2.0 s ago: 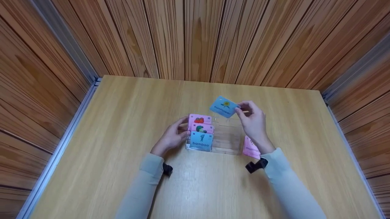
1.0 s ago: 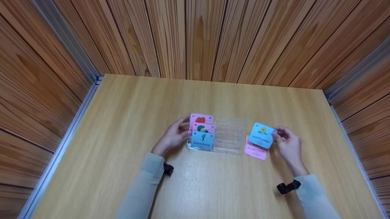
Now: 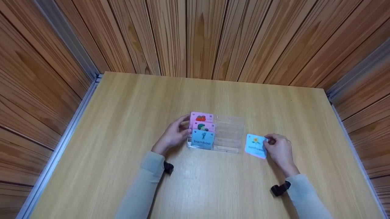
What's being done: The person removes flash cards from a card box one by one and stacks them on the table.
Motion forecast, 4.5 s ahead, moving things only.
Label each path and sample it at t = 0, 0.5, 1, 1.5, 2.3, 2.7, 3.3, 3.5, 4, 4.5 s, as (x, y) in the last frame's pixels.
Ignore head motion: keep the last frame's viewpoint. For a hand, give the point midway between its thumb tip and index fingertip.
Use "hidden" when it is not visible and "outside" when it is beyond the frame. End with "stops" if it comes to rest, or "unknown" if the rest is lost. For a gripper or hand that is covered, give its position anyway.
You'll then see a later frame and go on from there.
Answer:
pink tomato flash card: (202, 118) (202, 118) (202, 118) (202, 118) (203, 120) (206, 119) (227, 117) (238, 121) (252, 136) (258, 144)
right hand: (268, 140) (267, 136) (255, 125) (229, 118) (215, 121) (219, 120) (240, 117) (252, 119) (265, 131) (271, 138)

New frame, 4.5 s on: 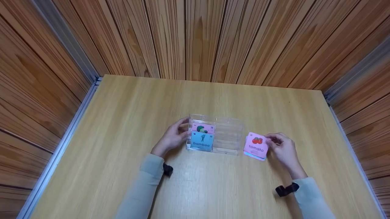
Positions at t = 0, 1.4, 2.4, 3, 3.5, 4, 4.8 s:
right hand: (269, 139) (266, 141) (259, 136) (231, 131) (214, 130) (213, 133) (222, 127)

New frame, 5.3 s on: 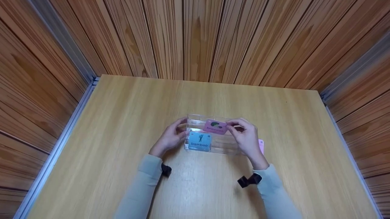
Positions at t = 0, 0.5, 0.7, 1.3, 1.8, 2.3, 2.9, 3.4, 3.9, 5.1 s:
pink broccoli flash card: (216, 127) (233, 125) (241, 129) (257, 140) (253, 146) (252, 147) stops
right hand: (230, 125) (248, 123) (257, 125) (270, 134) (265, 139) (264, 141) (263, 141) (263, 141) (260, 140) (215, 142)

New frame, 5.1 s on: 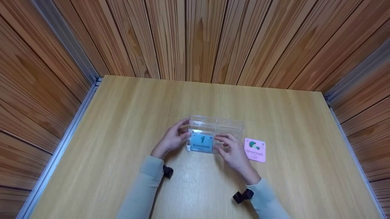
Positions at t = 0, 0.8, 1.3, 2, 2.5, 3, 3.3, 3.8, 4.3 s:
blue bamboo flash card: (202, 142) (201, 144) (208, 142) (242, 140) (260, 147) (255, 148) stops
right hand: (217, 143) (214, 145) (222, 143) (258, 140) (275, 141) (268, 141) (266, 143) stops

